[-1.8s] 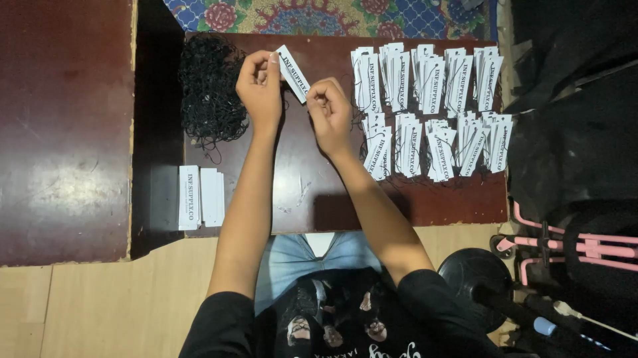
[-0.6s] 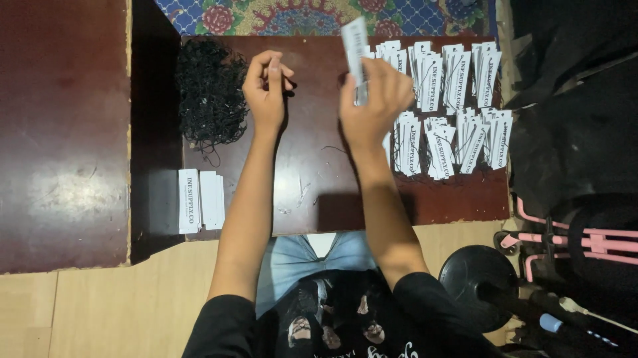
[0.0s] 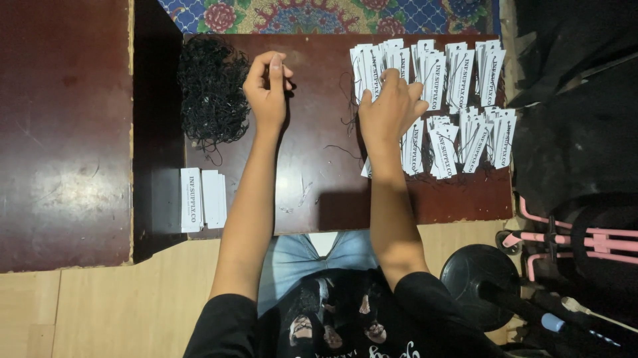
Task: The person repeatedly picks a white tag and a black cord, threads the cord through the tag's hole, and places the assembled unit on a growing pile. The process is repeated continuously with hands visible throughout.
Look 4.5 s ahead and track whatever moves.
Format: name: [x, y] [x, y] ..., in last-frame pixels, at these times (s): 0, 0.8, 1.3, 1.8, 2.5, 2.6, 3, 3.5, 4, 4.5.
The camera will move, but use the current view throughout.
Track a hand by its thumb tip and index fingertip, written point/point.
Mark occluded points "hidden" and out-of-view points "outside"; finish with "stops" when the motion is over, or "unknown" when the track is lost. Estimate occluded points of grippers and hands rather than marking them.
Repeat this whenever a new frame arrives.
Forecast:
thin black cord loop: hidden hidden hidden [275, 97] [311, 90] [330, 83] [321, 88] [322, 75] [311, 75] [316, 87]
left hand: [275, 60]/[285, 60] [255, 57]/[273, 62] [248, 56]/[266, 61] [231, 56]/[256, 61] [270, 64]/[286, 77] [261, 61]/[275, 76] [308, 71]/[315, 66] [317, 78]/[319, 74] [310, 70]/[314, 75] [312, 74]/[315, 84]
right hand: [371, 92]/[380, 80] [364, 88]/[371, 82] [350, 82]/[355, 80] [284, 111]/[281, 108] [342, 79]/[335, 81] [341, 78]/[335, 78] [331, 80]/[327, 80] [327, 80]/[322, 82] [311, 87]/[309, 84] [208, 199]/[217, 172]

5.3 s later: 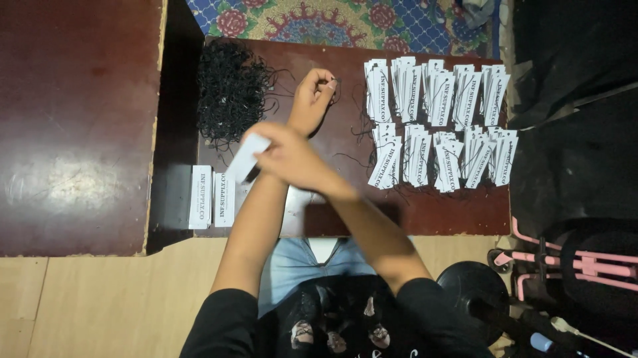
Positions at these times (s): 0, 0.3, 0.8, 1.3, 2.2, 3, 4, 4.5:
white printed tag: [246, 158] [341, 87] [340, 93] [334, 101] [338, 104] [347, 99] stops
thin black cord loop: [334, 89] [332, 89] [329, 89] [319, 93] [317, 91] [324, 89] stops
left hand: [332, 84]/[332, 82] [331, 94]/[331, 81] [328, 91]/[328, 85] [331, 87]/[332, 75] [324, 89]/[327, 79] [320, 81]/[321, 79] [320, 80]/[324, 78] [316, 77]/[320, 81]
right hand: [255, 154]/[244, 136] [347, 89]/[352, 90] [345, 98]/[339, 89] [335, 102]/[334, 105] [333, 105]/[340, 108] [341, 98]/[348, 98] [339, 100]/[343, 84] [346, 98]/[347, 84]

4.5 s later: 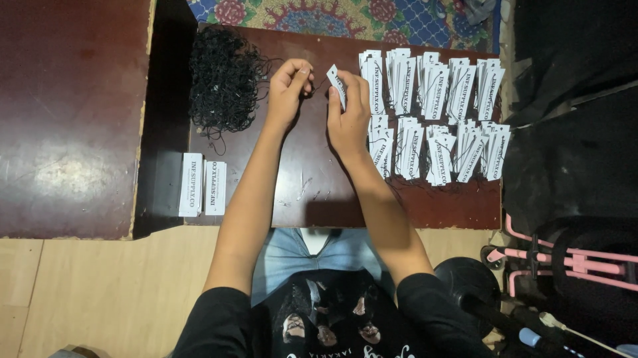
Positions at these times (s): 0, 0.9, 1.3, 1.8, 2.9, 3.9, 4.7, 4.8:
white printed tag: [338, 87] [328, 95] [330, 94] [332, 93] [291, 71] [298, 69] stops
thin black cord loop: [315, 80] [322, 81] [324, 83] [324, 80] [294, 92] [296, 81] [301, 75] [301, 76]
left hand: [307, 67]/[312, 71] [321, 76]/[324, 75] [324, 83]/[328, 78] [326, 76]/[329, 71] [269, 54]/[273, 49] [276, 54]/[283, 53] [302, 63]/[299, 64] [304, 64]/[300, 66]
right hand: [336, 88]/[337, 74] [325, 94]/[332, 80] [328, 93]/[333, 78] [326, 90]/[331, 73] [311, 121]/[309, 128] [313, 96]/[314, 90] [312, 96]/[315, 90] [308, 97]/[316, 87]

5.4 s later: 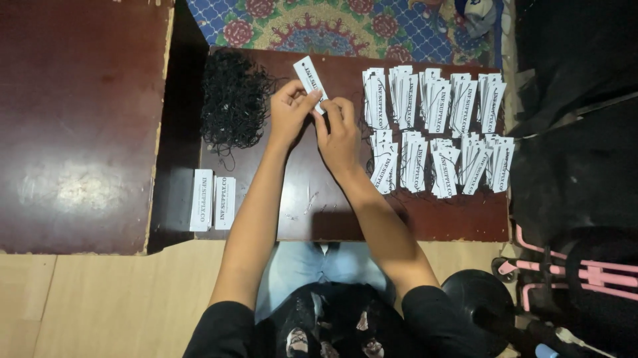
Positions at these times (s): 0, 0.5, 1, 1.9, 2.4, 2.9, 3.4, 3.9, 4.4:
white printed tag: [311, 85] [313, 87] [315, 90] [318, 93] [317, 96] [320, 97] [456, 56] [514, 87] [497, 102]
thin black cord loop: [310, 83] [312, 82] [313, 85] [315, 86] [315, 88] [316, 88] [415, 86] [514, 85] hidden
left hand: [321, 90]/[316, 87] [320, 93]/[316, 92] [319, 94]/[316, 92] [321, 94]/[319, 101] [318, 91]/[317, 100] [322, 93]/[318, 102] [314, 83]/[323, 95] stops
right hand: [315, 113]/[322, 109] [314, 116]/[320, 108] [315, 116]/[319, 109] [317, 115]/[321, 108] [318, 116]/[321, 109] [321, 115]/[324, 109] [444, 79]/[450, 75] [506, 104]/[511, 102] [496, 118]/[498, 116]

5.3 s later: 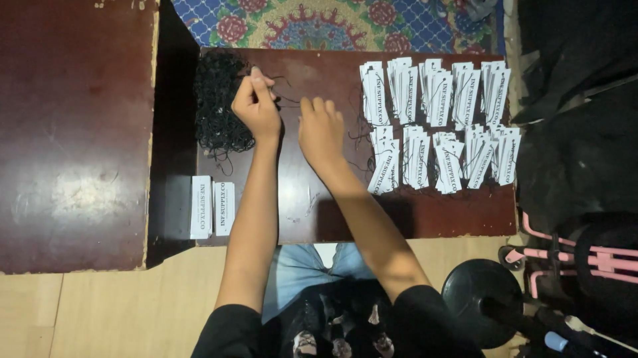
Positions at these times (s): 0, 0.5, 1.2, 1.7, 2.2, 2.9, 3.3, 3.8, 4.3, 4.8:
thin black cord loop: [288, 102] [297, 106] [301, 105] [309, 107] [346, 101] [306, 103] [314, 93] [317, 96] stops
left hand: [255, 73]/[273, 86] [277, 72]/[284, 80] [217, 68]/[234, 73] [231, 68]/[247, 76] [242, 72]/[253, 76] [274, 77]/[303, 79] [307, 86]/[324, 73] [311, 90]/[318, 90] [318, 99]/[324, 94] [315, 99]/[319, 94]
right hand: [303, 119]/[304, 103] [309, 105]/[306, 109] [341, 97]/[332, 90] [357, 99]/[347, 90] [346, 92]/[342, 88] [321, 93]/[318, 89] [314, 94]/[313, 93] [325, 93]/[325, 91] stops

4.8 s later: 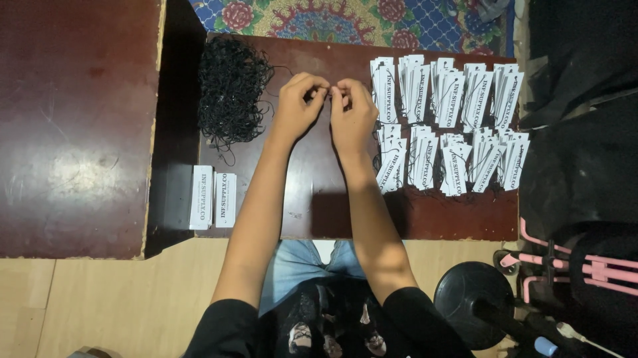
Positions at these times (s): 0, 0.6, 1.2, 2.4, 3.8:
white printed tag: [225, 200] [225, 200] [225, 200] [316, 77] [328, 85]
thin black cord loop: [329, 92] [317, 89] [319, 85] [301, 77] [317, 78]
left hand: [326, 90]/[330, 86] [313, 80]/[316, 87] [316, 78]/[318, 88] [307, 74]/[312, 76] [320, 75]/[321, 73]
right hand: [335, 87]/[340, 86] [233, 151]/[235, 142] [238, 181]/[226, 172] [315, 84]/[320, 77] [330, 91]/[326, 68]

